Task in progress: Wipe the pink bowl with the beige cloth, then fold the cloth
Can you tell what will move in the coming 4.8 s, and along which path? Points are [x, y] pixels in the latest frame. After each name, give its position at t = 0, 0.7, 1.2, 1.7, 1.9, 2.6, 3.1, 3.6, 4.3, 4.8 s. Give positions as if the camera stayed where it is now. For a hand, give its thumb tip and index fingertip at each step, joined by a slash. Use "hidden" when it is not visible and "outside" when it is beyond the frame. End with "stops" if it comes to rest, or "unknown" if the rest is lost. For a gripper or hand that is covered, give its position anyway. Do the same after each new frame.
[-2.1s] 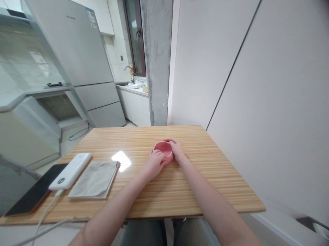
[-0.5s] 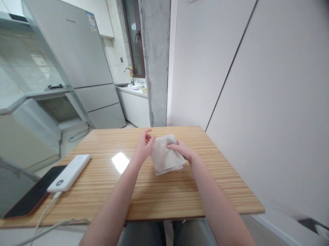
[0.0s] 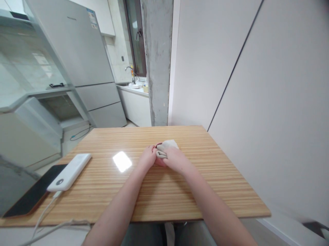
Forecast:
beige cloth: [166, 149] [161, 143] [159, 145] [161, 142] [161, 143] [162, 142] [166, 140] [164, 141] [161, 142] [160, 143]
right hand: [163, 157]/[163, 158] [158, 153]/[155, 153] [157, 153]/[156, 154] [158, 151]/[155, 152] [158, 152]/[156, 154] [157, 151]/[155, 151] [159, 150]/[157, 151] [158, 151]/[155, 150] stops

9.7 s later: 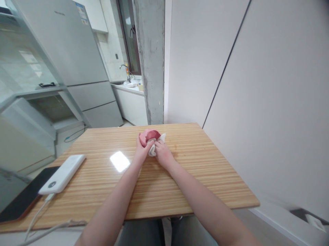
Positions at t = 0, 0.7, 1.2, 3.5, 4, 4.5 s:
pink bowl: [148, 139] [146, 138] [149, 138] [153, 145] [156, 142] [151, 139]
beige cloth: [157, 144] [152, 147] [155, 145] [160, 138] [163, 137] [156, 138]
right hand: [152, 149]/[150, 149] [152, 152]/[147, 151] [151, 150]/[149, 151] [163, 144]/[159, 141] [165, 143]/[161, 140] [159, 148]/[155, 141]

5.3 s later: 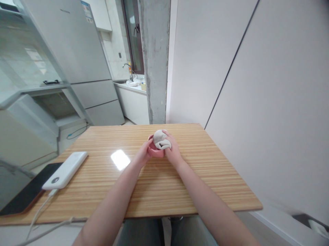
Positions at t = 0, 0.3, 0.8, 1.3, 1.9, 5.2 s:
pink bowl: [156, 146] [154, 140] [153, 140] [156, 141] [158, 146] [153, 142]
beige cloth: [161, 140] [159, 139] [159, 138] [161, 138] [162, 137] [168, 134]
right hand: [164, 146]/[159, 142] [160, 148]/[156, 141] [160, 148]/[156, 140] [163, 146]/[160, 140] [165, 143]/[161, 139] [169, 135]/[167, 130]

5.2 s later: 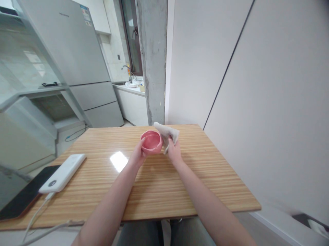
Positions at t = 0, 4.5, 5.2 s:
beige cloth: [167, 135] [170, 143] [163, 146]
left hand: [147, 138]/[151, 136] [152, 142]/[157, 141] [142, 139]/[144, 137]
right hand: [168, 136]/[166, 131] [166, 138]/[163, 140] [162, 141]/[160, 140]

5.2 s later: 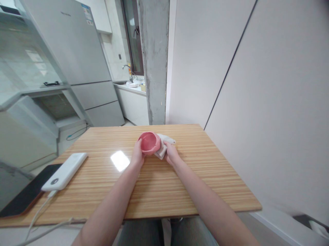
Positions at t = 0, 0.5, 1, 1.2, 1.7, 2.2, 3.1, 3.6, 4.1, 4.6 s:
pink bowl: [150, 143] [145, 140] [164, 141] [195, 133] [199, 138] stops
beige cloth: [163, 146] [155, 160] [155, 161] [154, 159] [154, 159] [154, 159] [155, 156] [157, 152] [156, 150] [156, 148]
left hand: [142, 139]/[145, 137] [137, 137]/[140, 135] [154, 139]/[159, 139] [162, 155]/[161, 154] [163, 165]/[161, 161] [160, 169]/[162, 163] [154, 144]/[155, 146] [151, 142]/[152, 140] [136, 148]/[134, 142] [136, 144]/[131, 137]
right hand: [162, 141]/[160, 140] [159, 147]/[160, 149] [171, 138]/[169, 133] [200, 132]/[202, 128] [206, 136]/[208, 135] [208, 138]/[208, 136] [156, 151]/[155, 143] [161, 146]/[161, 138] [176, 148]/[179, 137] [176, 145]/[175, 138]

